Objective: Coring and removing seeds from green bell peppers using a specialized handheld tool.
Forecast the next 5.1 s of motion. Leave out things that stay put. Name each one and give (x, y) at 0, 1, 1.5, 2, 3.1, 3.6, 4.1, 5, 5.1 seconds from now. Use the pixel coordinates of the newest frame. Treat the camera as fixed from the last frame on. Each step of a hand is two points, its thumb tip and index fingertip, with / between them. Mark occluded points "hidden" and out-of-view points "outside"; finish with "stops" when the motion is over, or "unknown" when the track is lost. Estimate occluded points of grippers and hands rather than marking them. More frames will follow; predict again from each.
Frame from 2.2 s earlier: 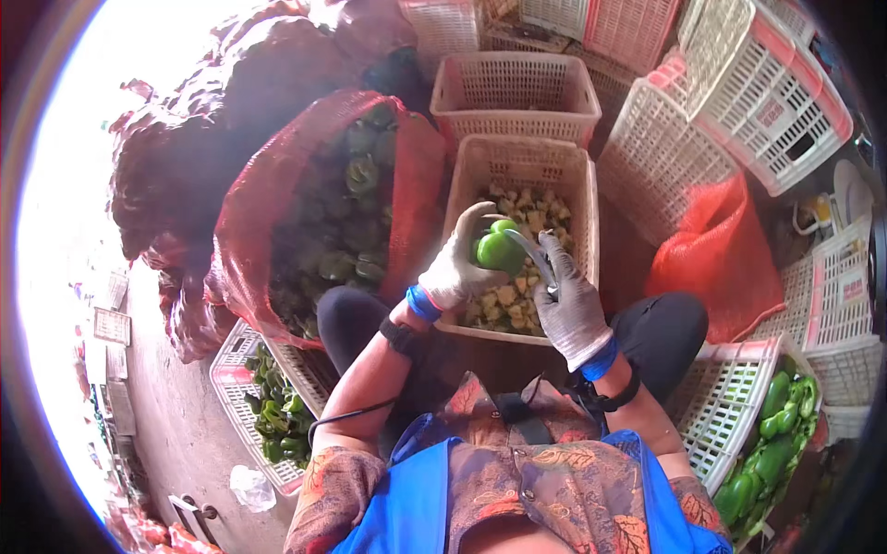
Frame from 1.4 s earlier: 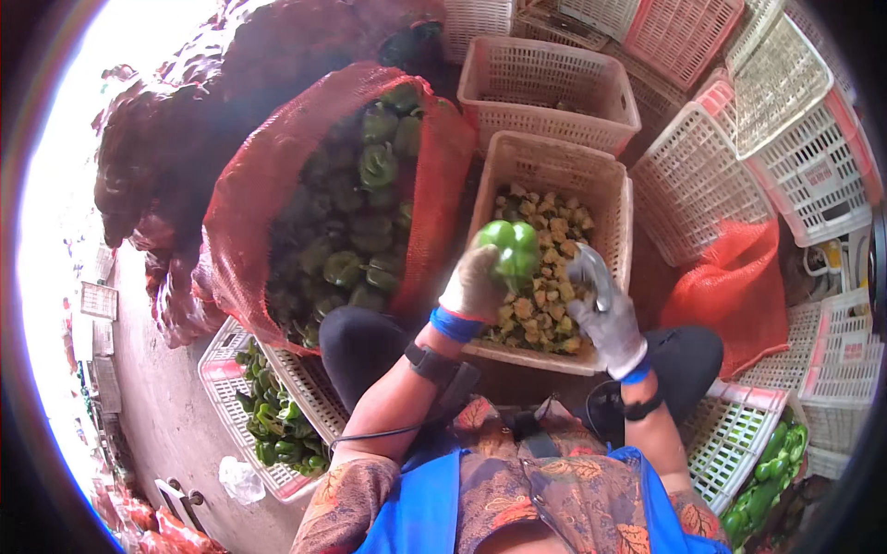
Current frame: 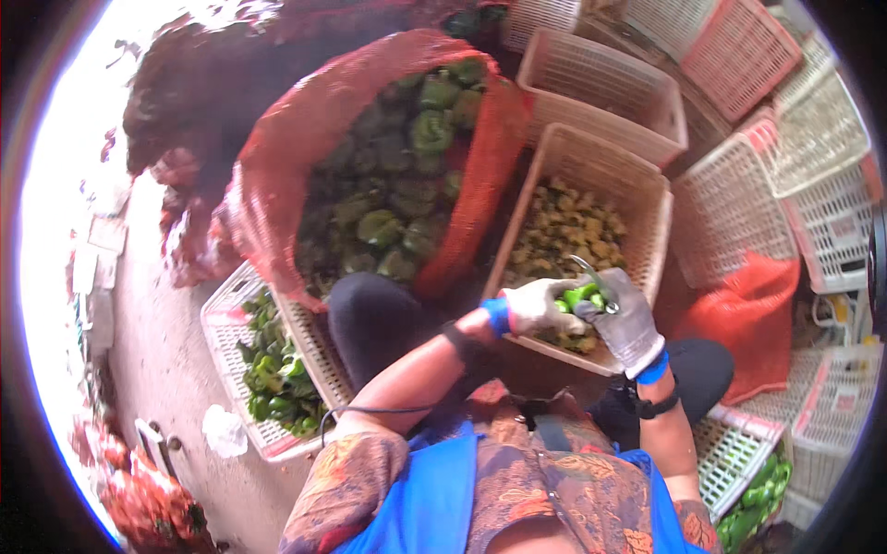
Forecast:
curved coring knife: (593, 280) (585, 274) (596, 255) (603, 243) (597, 274) (609, 272) (598, 250) (613, 259) (611, 256)
green bell pepper: (583, 296) (560, 302) hidden hidden hidden hidden hidden hidden hidden
green bell pepper: hidden hidden hidden hidden (560, 234) (586, 256) (581, 266) (572, 284) (570, 280)
left hand: (584, 332)/(591, 295) (511, 297)/(505, 268) (504, 262)/(517, 243) (244, 320)/(239, 308) (560, 271)/(550, 169) (586, 274)/(586, 209) (578, 259)/(578, 242) (552, 268)/(579, 262) (552, 262)/(576, 259)
right hand: (579, 306)/(587, 287) (552, 320)/(554, 286) (471, 301)/(483, 259) (589, 274)/(599, 232) (596, 303)/(637, 241) (596, 300)/(620, 249) (576, 301)/(589, 226) (590, 278)/(597, 237) (590, 279)/(592, 239)

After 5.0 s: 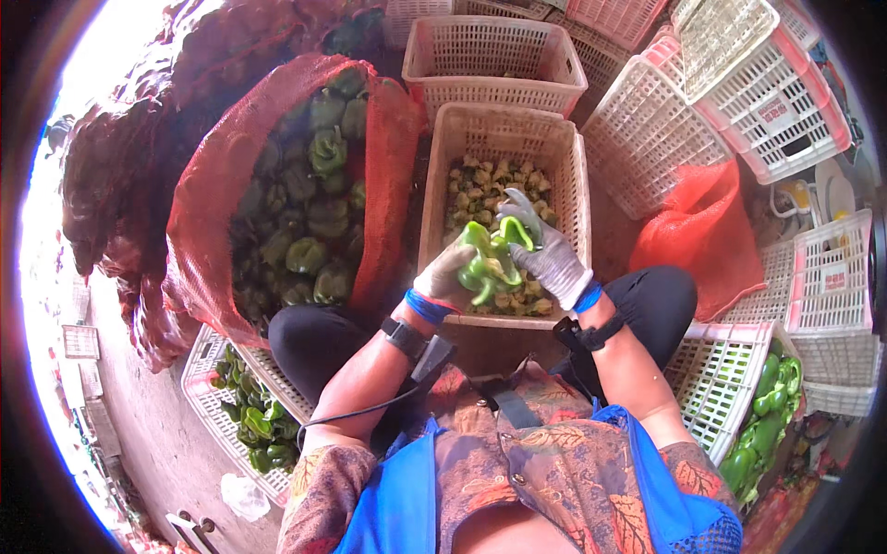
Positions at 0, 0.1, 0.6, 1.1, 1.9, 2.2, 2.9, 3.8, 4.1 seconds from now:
curved coring knife: (528, 222) (525, 220) hidden hidden (502, 247) (525, 270) (505, 242) (523, 220) (521, 264)
green bell pepper: (305, 255) (305, 255) (305, 255) (305, 255) (315, 210) (319, 193) (477, 201) (481, 226) (484, 225)
left hand: (465, 248)/(494, 235) (467, 242)/(493, 233) (477, 252)/(493, 263) (461, 257)/(472, 259) (309, 266)/(330, 244) (332, 221)/(318, 166) (488, 231)/(464, 177) (476, 243)/(472, 202) (441, 234)/(461, 211)
right hand: (511, 246)/(506, 205) (510, 248)/(501, 208) (484, 301)/(482, 268) (484, 267)/(482, 258) (498, 266)/(494, 254) (510, 260)/(503, 225) (510, 261)/(526, 202) (487, 251)/(475, 214) (524, 222)/(500, 204)

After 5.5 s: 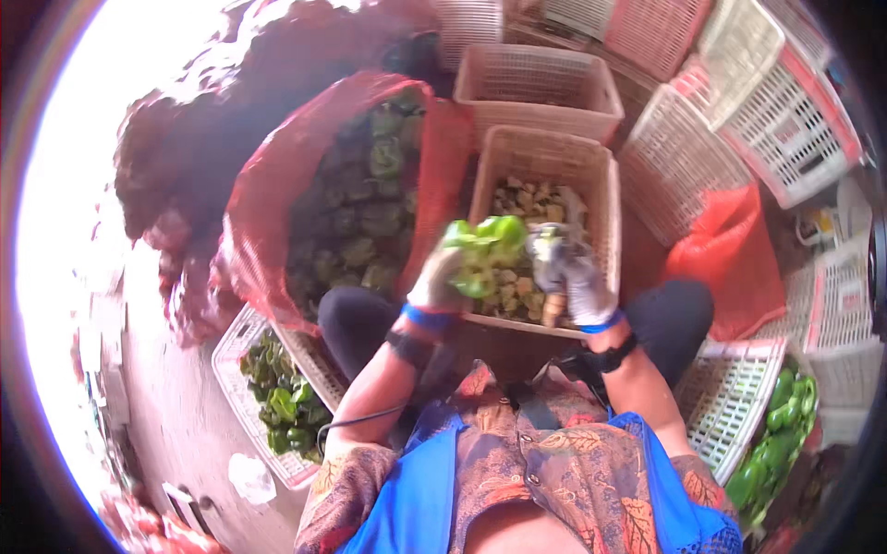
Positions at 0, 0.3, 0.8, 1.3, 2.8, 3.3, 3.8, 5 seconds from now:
curved coring knife: (552, 277) (605, 272) (563, 275) (579, 224) (562, 213) (557, 220) (551, 230) (612, 231)
green bell pepper: (485, 253) (267, 343) hidden hidden hidden hidden hidden hidden
green bell pepper: hidden hidden (361, 204) (537, 204) (535, 251) (523, 234) (525, 230) (242, 300)
left hand: (472, 270)/(473, 247) (284, 340)/(263, 336) (372, 217)/(364, 195) (552, 229)/(539, 180) (531, 229)/(545, 229) (517, 234)/(529, 233) (515, 233)/(524, 232) (271, 309)/(255, 296)
right hand: (555, 251)/(540, 237) (587, 262)/(594, 227) (555, 297)/(542, 269) (577, 258)/(593, 200) (546, 264)/(558, 221) (537, 281)/(530, 257) (539, 258)/(534, 249) (596, 235)/(596, 210)

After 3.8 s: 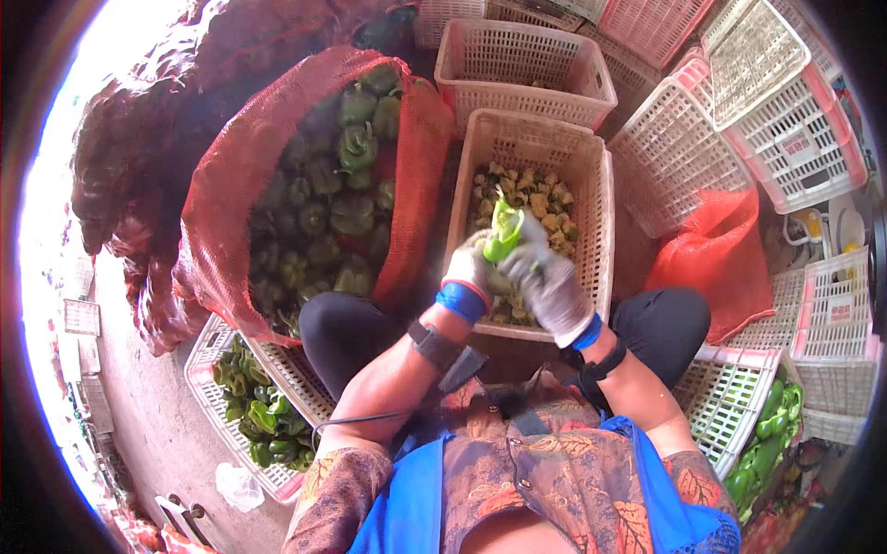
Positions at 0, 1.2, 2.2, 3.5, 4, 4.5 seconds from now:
curved coring knife: (535, 235) (597, 229) (572, 202) (557, 227) (552, 323) hidden
green bell pepper: (503, 233) (200, 330) hidden hidden hidden hidden
large green bell pepper: (352, 213) (352, 213) (481, 167) (533, 260) (532, 261) (501, 268)
left hand: (491, 234)/(500, 231) (231, 338)/(213, 323) (505, 211)/(480, 118) (535, 263)/(530, 231) (501, 256)/(517, 229) (504, 275)/(528, 256)
right hand: (523, 268)/(516, 258) (579, 234)/(579, 206) (580, 234)/(597, 166) (546, 282)/(526, 248) (590, 253)/(560, 245) (513, 257)/(522, 212)

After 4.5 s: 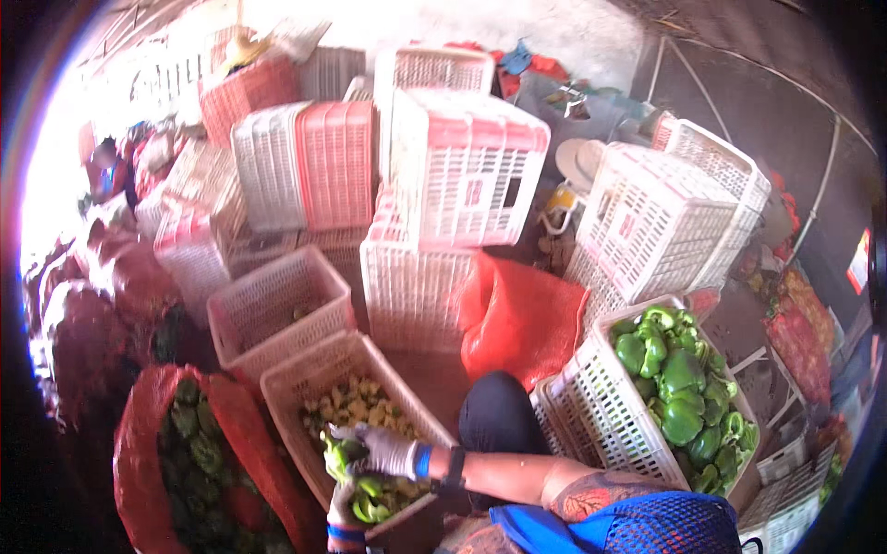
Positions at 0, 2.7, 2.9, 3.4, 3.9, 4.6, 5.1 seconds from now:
curved coring knife: hidden (330, 376) (341, 426) (362, 453) (335, 436) (351, 420) (334, 456)
green bell pepper: hidden (246, 432) (313, 433) (273, 449) (334, 460) (343, 446) (350, 470)
left hand: (352, 484)/(365, 458) (254, 438)/(248, 418) (306, 457)/(284, 415) (272, 459)/(260, 432) (331, 459)/(325, 443) (356, 459)/(333, 438) (375, 477)/(357, 461)
right hand: (351, 467)/(334, 434) (351, 395)/(325, 365) (359, 450)/(339, 399) (366, 468)/(339, 429) (353, 479)/(321, 446) (349, 445)/(336, 426) (354, 464)/(352, 464)

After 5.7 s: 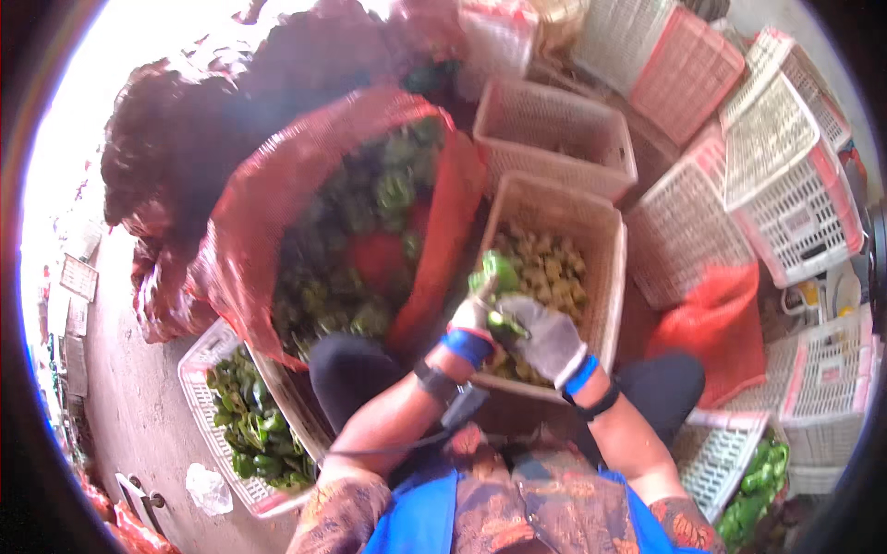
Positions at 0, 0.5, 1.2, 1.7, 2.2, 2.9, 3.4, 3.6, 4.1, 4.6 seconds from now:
curved coring knife: (538, 307) (543, 309) (568, 336) (558, 318) (570, 285) (553, 270) (579, 286) (583, 282) (583, 269) (549, 301)
green bell pepper: (496, 291) (512, 299) hidden hidden hidden hidden hidden hidden hidden hidden
green bell pepper: hidden hidden hidden (359, 217) (548, 265) (534, 296) (533, 293) (532, 293) (539, 283) (540, 326)
left hand: (495, 278)/(511, 283) (526, 308)/(517, 295) (328, 284)/(307, 262) (368, 241)/(357, 188) (561, 311)/(524, 210) (545, 327)/(537, 265) (519, 274)/(510, 261) (507, 275)/(511, 272) (539, 325)/(527, 279) (531, 351)/(538, 326)
right hand: (510, 339)/(503, 310) (534, 327)/(527, 320) (562, 347)/(560, 333) (553, 340)/(545, 298) (565, 324)/(599, 259) (534, 333)/(541, 260) (531, 319)/(556, 272) (536, 311)/(559, 273) (547, 291)/(555, 263) (539, 334)/(544, 311)

